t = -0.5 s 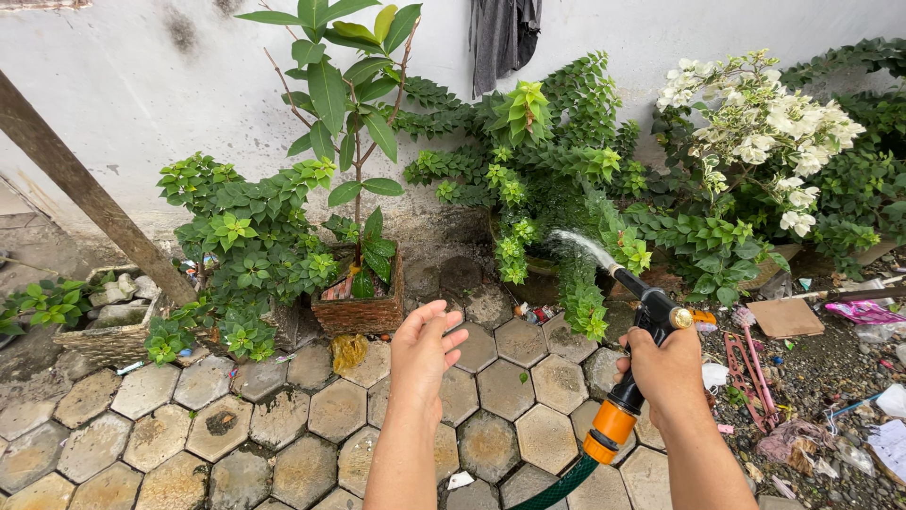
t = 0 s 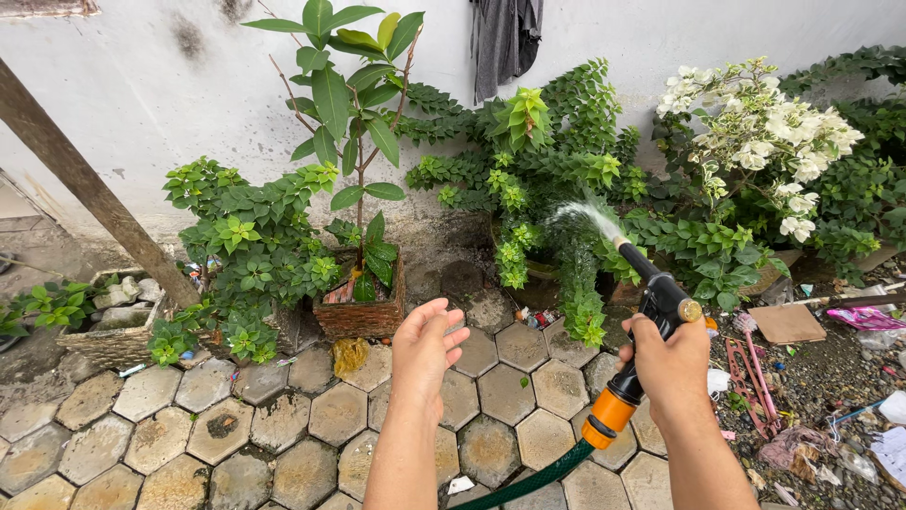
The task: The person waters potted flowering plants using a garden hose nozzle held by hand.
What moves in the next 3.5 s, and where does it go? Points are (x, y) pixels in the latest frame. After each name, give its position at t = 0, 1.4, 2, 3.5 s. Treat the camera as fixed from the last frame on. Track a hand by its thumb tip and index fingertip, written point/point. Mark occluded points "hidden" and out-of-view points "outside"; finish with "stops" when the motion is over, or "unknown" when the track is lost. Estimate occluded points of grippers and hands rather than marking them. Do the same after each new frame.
black and orange hose nozzle: (654, 319) (631, 319) (606, 309) (603, 324)
green garden hose: (542, 476) (500, 476) (483, 479) (518, 480)
left hand: (442, 316)/(447, 302) (426, 291)/(435, 278) (415, 274)/(425, 260) (421, 289)/(431, 275)
right hand: (633, 320)/(643, 309) (610, 327)/(625, 307) (584, 314)/(598, 304) (579, 333)/(593, 318)

